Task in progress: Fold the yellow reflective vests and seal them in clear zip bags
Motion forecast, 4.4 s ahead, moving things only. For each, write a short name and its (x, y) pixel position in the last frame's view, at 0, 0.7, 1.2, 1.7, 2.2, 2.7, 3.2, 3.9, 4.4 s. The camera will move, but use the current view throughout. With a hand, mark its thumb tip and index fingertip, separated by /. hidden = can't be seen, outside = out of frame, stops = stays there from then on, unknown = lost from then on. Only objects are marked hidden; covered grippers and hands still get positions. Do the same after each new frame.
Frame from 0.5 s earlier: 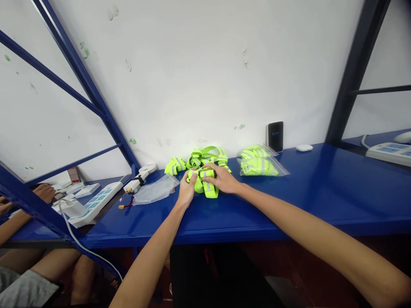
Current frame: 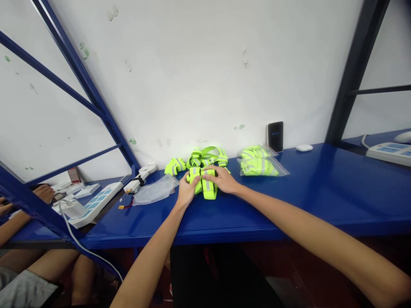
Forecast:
left hand: (200, 177)/(197, 172) (203, 180)/(193, 167) (201, 179)/(194, 168) (197, 178)/(195, 170) (198, 179)/(193, 168) (209, 186)/(193, 166) (208, 184)/(199, 168) (200, 177)/(198, 170) (211, 184)/(205, 170)
right hand: (204, 176)/(203, 173) (209, 167)/(207, 166) (205, 178)/(204, 165) (204, 182)/(205, 166) (207, 181)/(201, 167) (209, 168)/(208, 164) (211, 164)/(206, 161) (204, 185)/(201, 172) (209, 169)/(212, 154)

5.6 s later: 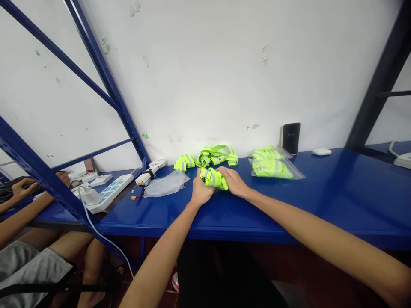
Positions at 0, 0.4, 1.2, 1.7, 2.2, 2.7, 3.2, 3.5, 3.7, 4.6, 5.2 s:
yellow reflective vest: (214, 178) (212, 176) (216, 188) (210, 179) (215, 180) (220, 173) (225, 169) stops
clear zip bag: (166, 184) (166, 184) (166, 184) (166, 184) (166, 184) (166, 184) (175, 183) (181, 178) (185, 176) (192, 172) (190, 169)
left hand: (215, 183)/(208, 174) (213, 182)/(206, 169) (215, 183)/(212, 178) (197, 173)/(200, 172) (212, 182)/(210, 170) (197, 180)/(193, 171) (199, 181)/(192, 171) (194, 178)/(198, 169) (197, 178)/(203, 168) (214, 179)/(207, 164) (211, 177)/(205, 165)
right hand: (220, 169)/(216, 175) (212, 182)/(210, 167) (213, 174)/(210, 186) (205, 188)/(205, 166) (213, 182)/(210, 172) (220, 172)/(223, 164) (226, 168)/(228, 160) (227, 163)/(231, 159) (227, 163)/(228, 161) (229, 160)/(226, 161) (226, 164)/(226, 162)

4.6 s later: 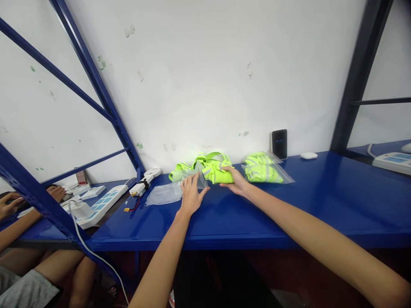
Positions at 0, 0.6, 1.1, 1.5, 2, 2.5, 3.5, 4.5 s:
yellow reflective vest: (218, 174) (217, 176) (219, 176) (217, 177) (216, 177) (215, 178) (214, 181) (213, 183)
clear zip bag: (186, 181) (184, 178) (187, 178) (186, 179) (184, 187) (183, 189) stops
left hand: (208, 187)/(201, 172) (205, 185)/(199, 174) (211, 190)/(207, 175) (211, 189)/(209, 176) (212, 191)/(202, 171) stops
right hand: (222, 168)/(220, 168) (219, 172)/(220, 170) (221, 170)/(221, 170) (219, 171)/(218, 171) (215, 174)/(217, 168) (217, 175)/(216, 164) (215, 179)/(211, 171) (215, 181)/(211, 173)

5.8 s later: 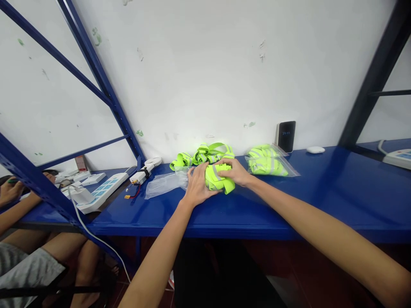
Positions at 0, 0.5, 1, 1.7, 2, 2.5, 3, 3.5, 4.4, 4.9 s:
clear zip bag: (191, 178) (192, 174) (194, 174) (198, 172) (200, 175) (198, 178) (197, 179) (200, 176) (204, 177) (204, 182)
left hand: (222, 192)/(209, 163) (205, 175)/(205, 182) (208, 178)/(207, 184) (220, 190)/(219, 169) (218, 187)/(223, 178) (220, 188)/(219, 172) (214, 182)/(211, 169) (216, 182)/(212, 172) (216, 182)/(216, 172) (220, 187)/(207, 165)
right hand: (218, 174)/(214, 168) (217, 177)/(212, 169) (215, 178)/(210, 172) (220, 165)/(223, 158) (221, 165)/(219, 164) (218, 168)/(215, 167) (211, 183)/(208, 163) (216, 172)/(212, 165) stops

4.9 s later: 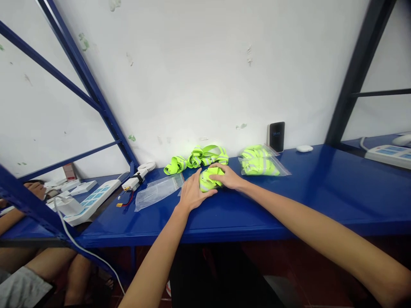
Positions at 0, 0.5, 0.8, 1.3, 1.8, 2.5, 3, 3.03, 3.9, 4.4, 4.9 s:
clear zip bag: (198, 185) (196, 185) (196, 183) (199, 184) (199, 184) (205, 182) (207, 185) (207, 185) (208, 184) (210, 180) (207, 177)
left hand: (215, 190)/(202, 168) (216, 190)/(209, 173) (211, 185)/(203, 172) (214, 188)/(208, 175) (213, 190)/(208, 174) (215, 186)/(213, 175) (217, 195)/(214, 176) (216, 193)/(214, 177) (208, 184)/(215, 175) (207, 187)/(216, 176) (196, 177)/(196, 177)
right hand: (210, 176)/(209, 169) (208, 180)/(205, 172) (210, 183)/(202, 170) (208, 187)/(204, 180) (209, 183)/(203, 163) (211, 183)/(204, 175) (216, 180)/(212, 177) (215, 181)/(212, 177) (217, 177)/(215, 176) (219, 176)/(216, 176) (218, 177)/(212, 173)

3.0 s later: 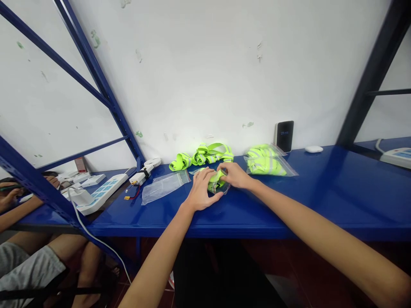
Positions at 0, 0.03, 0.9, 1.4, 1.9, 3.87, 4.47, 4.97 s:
yellow reflective vest: (215, 181) (215, 181) (212, 177) (214, 174) (212, 172) (213, 198) (214, 206) (216, 209)
clear zip bag: (211, 182) (211, 182) (212, 181) (214, 178) (212, 174) (213, 201) (212, 209) (214, 212)
left hand: (221, 192)/(218, 174) (220, 190)/(218, 174) (212, 181)/(219, 173) (211, 184)/(220, 174) (200, 174)/(201, 173) (206, 173)/(205, 185) (214, 186)/(216, 189) (211, 179)/(210, 188)
right hand: (220, 177)/(217, 174) (219, 179)/(216, 174) (221, 175)/(219, 174) (224, 174)/(221, 174) (223, 174)/(216, 171) (216, 176)/(217, 174) (214, 183)/(215, 186) (212, 185)/(213, 186)

